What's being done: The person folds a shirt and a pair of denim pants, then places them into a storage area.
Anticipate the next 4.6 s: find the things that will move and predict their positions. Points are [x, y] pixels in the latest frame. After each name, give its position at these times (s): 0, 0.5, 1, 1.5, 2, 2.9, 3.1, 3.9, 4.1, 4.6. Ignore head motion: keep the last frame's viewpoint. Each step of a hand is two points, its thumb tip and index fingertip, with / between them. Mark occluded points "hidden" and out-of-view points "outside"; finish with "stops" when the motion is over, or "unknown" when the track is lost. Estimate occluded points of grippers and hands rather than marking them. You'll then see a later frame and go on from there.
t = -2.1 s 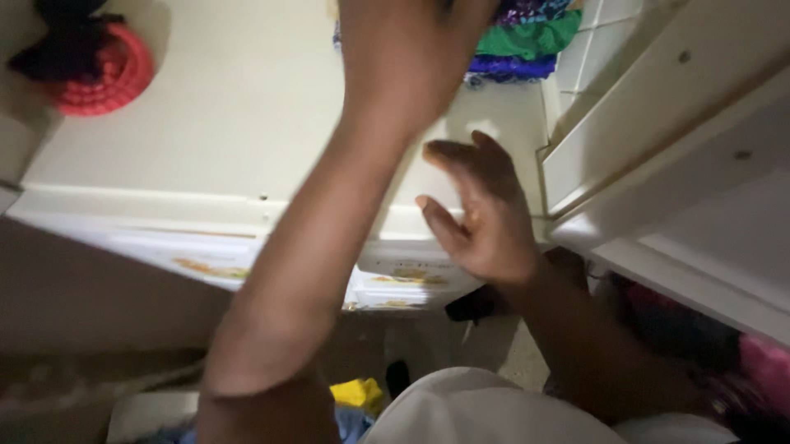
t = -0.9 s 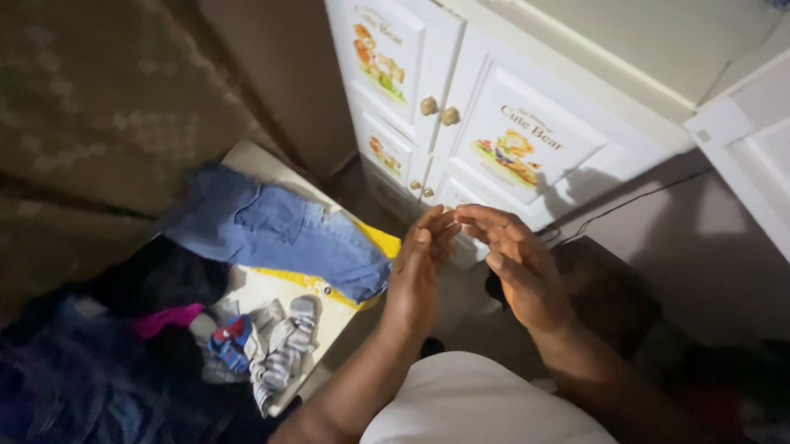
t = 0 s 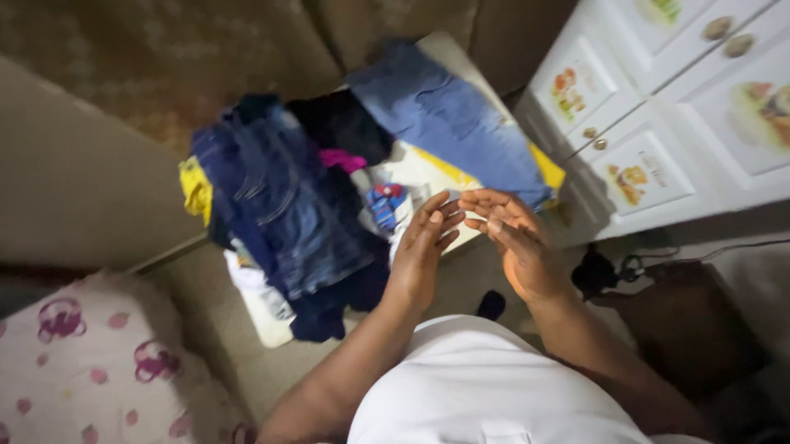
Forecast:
dark blue denim vest: [290, 197] [290, 197] [290, 197] [290, 197] [290, 197] [289, 212] [301, 201] [491, 246] [539, 250] [540, 216]
left hand: [437, 215]/[447, 196] [364, 248]/[374, 228] [400, 257]/[400, 236] [358, 258]/[351, 242] [284, 252]/[269, 237] [287, 256]/[272, 249] [300, 256]/[284, 254] [406, 223]/[414, 217] [456, 216]/[464, 212] [444, 182]/[447, 181]
right hand: [497, 220]/[478, 194] [402, 239]/[389, 218] [431, 237]/[417, 223] [407, 243]/[395, 234] [322, 257]/[328, 233] [345, 214]/[349, 212] [350, 200]/[344, 194] [598, 192]/[582, 166] [669, 198]/[648, 173] [656, 157]/[644, 132]

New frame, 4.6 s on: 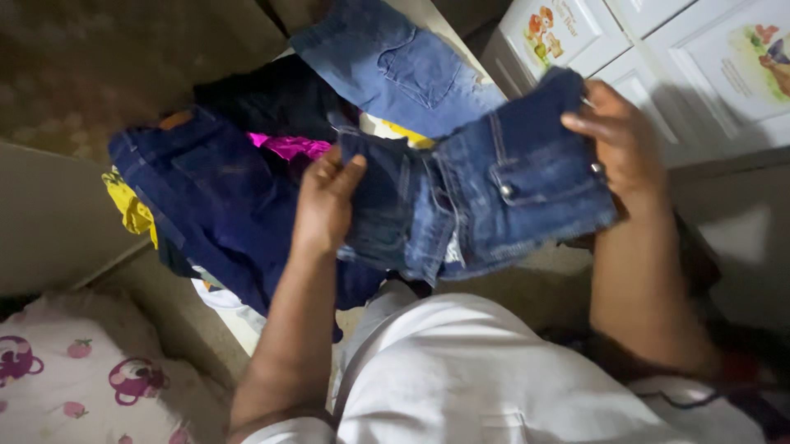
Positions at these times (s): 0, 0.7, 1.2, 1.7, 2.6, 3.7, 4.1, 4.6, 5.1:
dark blue denim vest: [463, 191] [414, 109] [404, 106] [402, 108] [399, 117] [397, 101] [403, 103] [423, 110] [447, 128]
left hand: [363, 165]/[367, 164] [353, 160]/[349, 156] [380, 181]/[349, 174] [374, 180]/[347, 167] [381, 108]/[372, 117] [389, 103]/[387, 99] [407, 132]/[394, 109] [441, 163]/[426, 131] [472, 207]/[461, 179]
right hand: [569, 120]/[557, 94] [495, 96]/[496, 79] [480, 137]/[475, 126] [487, 137]/[493, 126] [405, 121]/[408, 110] [405, 112]/[408, 112] [410, 121]/[407, 110] [452, 149]/[446, 133] [509, 170]/[504, 161]

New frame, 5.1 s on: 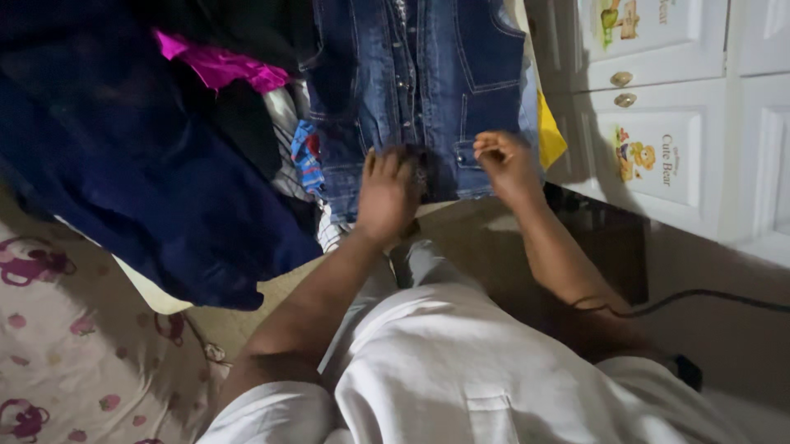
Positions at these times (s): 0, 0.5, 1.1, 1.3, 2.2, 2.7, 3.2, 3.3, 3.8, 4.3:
dark blue denim vest: [417, 74] [414, 78] [412, 63] [406, 63] [376, 33] [365, 40] [376, 43] [376, 38] [415, 38] [425, 46]
left hand: [416, 189]/[414, 150] [402, 192]/[405, 162] [415, 193]/[409, 163] [406, 184]/[400, 157] [295, 76]/[280, 83] [295, 48]/[296, 76] outside outside outside outside
right hand: [478, 154]/[477, 139] [441, 199]/[437, 167] [430, 173]/[432, 147] [412, 153]/[414, 116] [285, 151]/[316, 128] [316, 128]/[323, 115] [330, 136]/[335, 117] [333, 130]/[339, 110] [430, 119]/[429, 105] [461, 109]/[461, 107]

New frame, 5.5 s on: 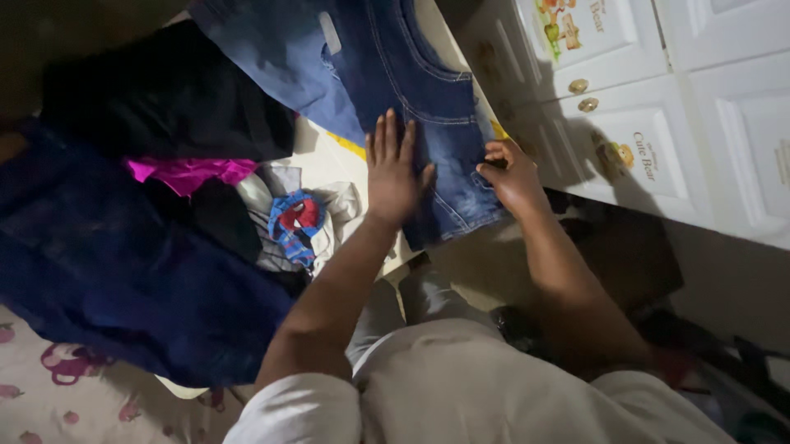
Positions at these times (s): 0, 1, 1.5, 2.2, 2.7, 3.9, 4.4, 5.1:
dark blue denim vest: [420, 105] [440, 137] [434, 143] [431, 136] [430, 137] [421, 156] [418, 174] [419, 173]
left hand: [433, 167]/[410, 119] [470, 257]/[450, 219] [473, 258]/[463, 215] [455, 232]/[444, 204] [470, 247]/[467, 207] [425, 264]/[434, 239] [419, 272]/[429, 246] [407, 291]/[407, 246]
right hand: [479, 166]/[487, 148] [493, 201]/[487, 186] [485, 221]/[476, 201] [488, 211]/[498, 202] [481, 210]/[482, 198] [501, 212]/[484, 201] [476, 172]/[460, 158] [469, 203]/[459, 191]

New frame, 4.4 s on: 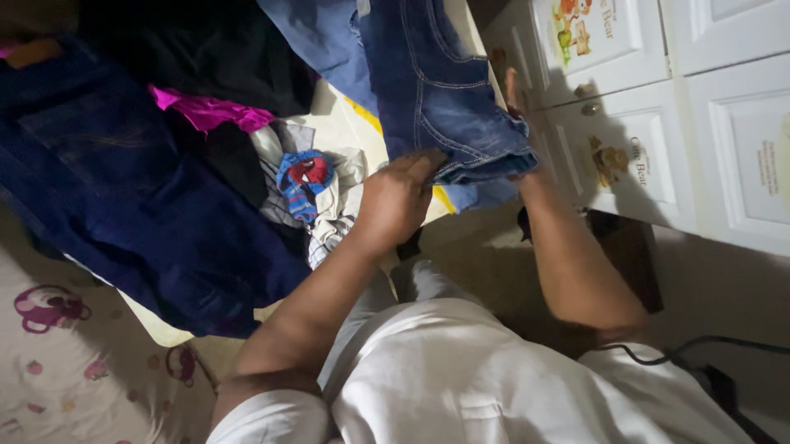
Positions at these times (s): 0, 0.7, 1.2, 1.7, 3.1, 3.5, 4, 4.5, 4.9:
dark blue denim vest: [438, 86] [437, 95] [431, 86] [414, 82] [403, 61] [408, 68] [402, 66] [403, 91] [414, 85]
left hand: [426, 183]/[441, 153] [414, 190]/[419, 150] [395, 171]/[395, 136] [383, 107]/[376, 94] [404, 77]/[388, 34] [407, 87]/[392, 38] [387, 107]/[353, 61] [373, 127]/[359, 133] [411, 117]/[386, 88]
right hand: [494, 98]/[480, 85] [478, 147]/[470, 135] [478, 141]/[474, 131] [455, 104]/[454, 92] [403, 73]/[409, 25] [398, 73]/[412, 23] [402, 77]/[415, 26] [399, 134]/[410, 98] [427, 107]/[431, 86]

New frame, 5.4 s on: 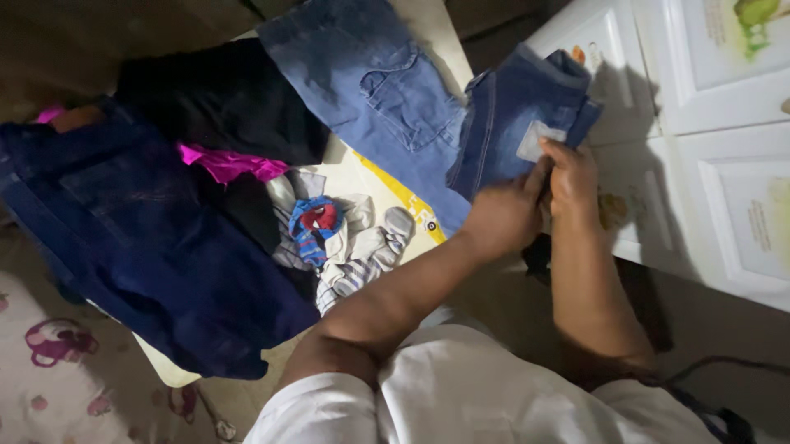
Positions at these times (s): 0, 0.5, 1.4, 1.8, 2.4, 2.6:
dark blue denim vest: [521, 126] [563, 199] [659, 279] outside outside outside
left hand: [540, 208]/[543, 153] [501, 181]/[489, 152] [647, 245]/[650, 221] outside outside outside
right hand: [546, 140]/[544, 134] [623, 196]/[612, 180] [718, 303]/[731, 251] outside outside outside

